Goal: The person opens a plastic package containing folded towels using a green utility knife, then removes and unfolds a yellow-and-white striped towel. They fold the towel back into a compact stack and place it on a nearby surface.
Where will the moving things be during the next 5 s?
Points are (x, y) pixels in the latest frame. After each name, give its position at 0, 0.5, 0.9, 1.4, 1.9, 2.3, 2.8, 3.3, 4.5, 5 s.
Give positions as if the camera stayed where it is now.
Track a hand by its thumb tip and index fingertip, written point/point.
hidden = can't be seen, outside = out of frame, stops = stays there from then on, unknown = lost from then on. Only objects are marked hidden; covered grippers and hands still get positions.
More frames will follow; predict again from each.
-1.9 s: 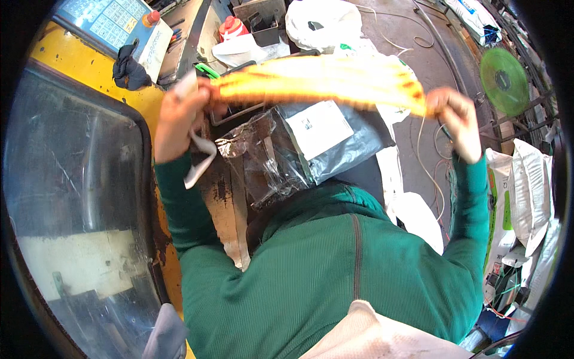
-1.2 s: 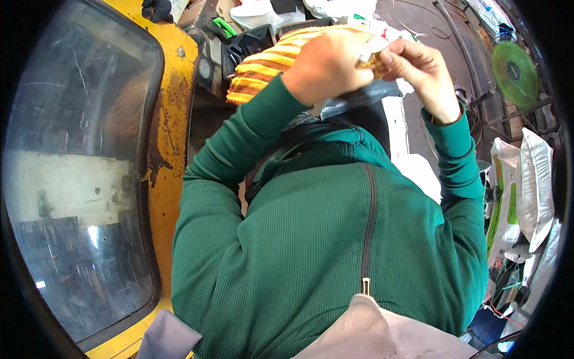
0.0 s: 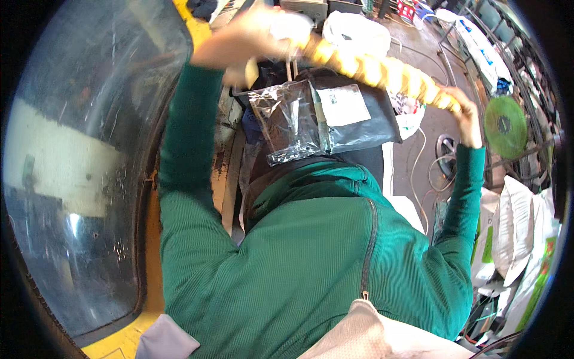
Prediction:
yellow striped towel: (368, 70) (349, 126) (350, 104) (351, 103) (350, 107) (349, 101) (378, 69) outside (355, 101) (352, 95)
paper label band: (289, 26) (268, 140) (269, 106) (279, 94) (294, 115) (295, 106) (288, 82) hidden (345, 141) (340, 130)
left hand: (293, 51)/(304, 32) (273, 152)/(276, 142) (295, 66)/(293, 58) (291, 103)/(287, 82) (293, 120)/(300, 108) (296, 104)/(301, 97) (341, 50)/(345, 25) outside (341, 139)/(344, 125) (342, 133)/(342, 126)
right hand: (446, 103)/(441, 90) (411, 188)/(407, 178) (405, 104)/(400, 99) (398, 133)/(411, 111) (403, 147)/(411, 132) (357, 144)/(363, 113) (403, 46)/(393, 38) (416, 17)/(411, 4) (380, 137)/(374, 139) (372, 149)/(376, 127)

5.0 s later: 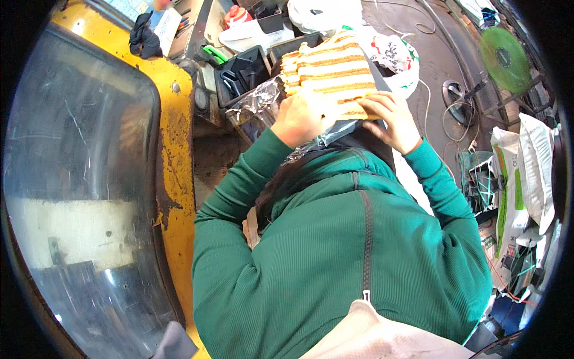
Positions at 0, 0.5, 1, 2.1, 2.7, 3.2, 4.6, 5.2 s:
yellow striped towel: (330, 74) (331, 78) (330, 71) (337, 61) (325, 65) (310, 63) (347, 53) (266, 59)
paper label band: (328, 115) (319, 110) (280, 140) hidden hidden (270, 96) (43, 155) (222, 45)
yellow sliding machine door with window: (92, 188) (92, 188) (92, 188) (92, 188) (92, 188) (92, 188) (91, 341) outside
left hand: (332, 117)/(330, 109) (328, 111)/(324, 102) (324, 105)/(325, 95) (314, 76)/(316, 61) (311, 72)/(308, 58) (306, 63)/(306, 51) unknown
right hand: (368, 125)/(365, 101) (360, 102)/(356, 101) (365, 114)/(360, 95) (355, 75)/(349, 66) (351, 78)/(342, 65) (333, 77)/(325, 61) (355, 53)/(336, 44) (279, 81)/(261, 64)

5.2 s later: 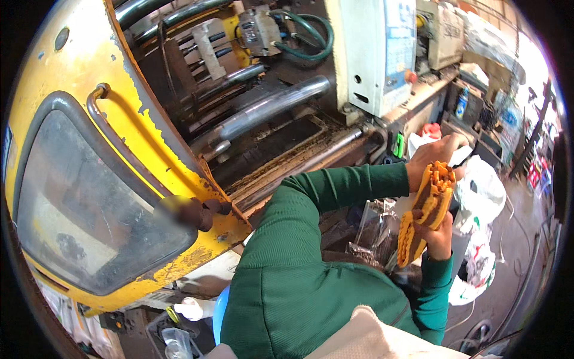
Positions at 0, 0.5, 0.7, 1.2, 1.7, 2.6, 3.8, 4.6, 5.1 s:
yellow striped towel: (428, 208) (477, 220) (500, 239) (507, 234) (505, 280) (489, 306) (475, 271) (438, 261) (418, 260)
paper label band: (426, 180) (452, 208) (483, 213) (491, 212) (487, 247) (485, 270) (466, 249) (467, 219) (454, 236)
yellow sliding machine door with window: (99, 193) (99, 193) (99, 193) (99, 193) (99, 193) (177, 198) (307, 106) stops
left hand: (465, 170)/(461, 141) (238, 40)/(231, 43) (203, 51)/(200, 53) (231, 40)/(228, 37) (243, 51)/(232, 48) (266, 66)/(252, 58) unknown
right hand: (419, 228)/(423, 206) (475, 232)/(474, 211) (494, 243)/(501, 232) (502, 238)/(508, 227) (493, 286)/(499, 274) (487, 313)/(496, 283) (478, 270)/(479, 260) (434, 280)/(446, 256) (412, 276)/(429, 253)

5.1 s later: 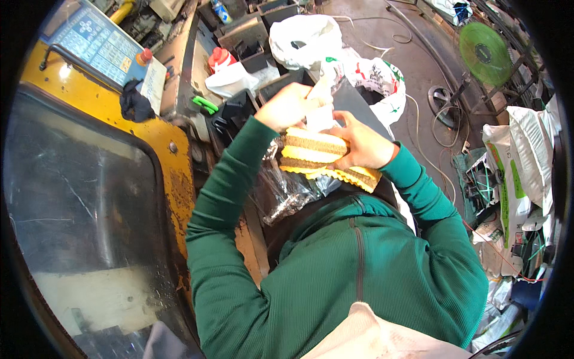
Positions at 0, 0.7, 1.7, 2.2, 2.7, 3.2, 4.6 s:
yellow striped towel: (321, 154) (327, 167) (361, 155) (350, 143) (349, 135) (353, 139) (350, 140)
paper label band: (320, 101) (320, 121) (341, 152) (347, 148) (347, 136) (348, 133) (348, 138)
left hand: (324, 103)/(327, 109) (325, 126)/(327, 121) (339, 154)/(349, 146) (345, 169)/(351, 149) (334, 156)/(345, 143) (339, 150)/(349, 144) (341, 137)/(342, 123)
right hand: (336, 168)/(321, 137) (354, 184)/(354, 153) (358, 144)/(348, 141) (364, 131)/(353, 135) (372, 124)/(361, 129) (367, 133)/(362, 117) (353, 148)/(360, 143)

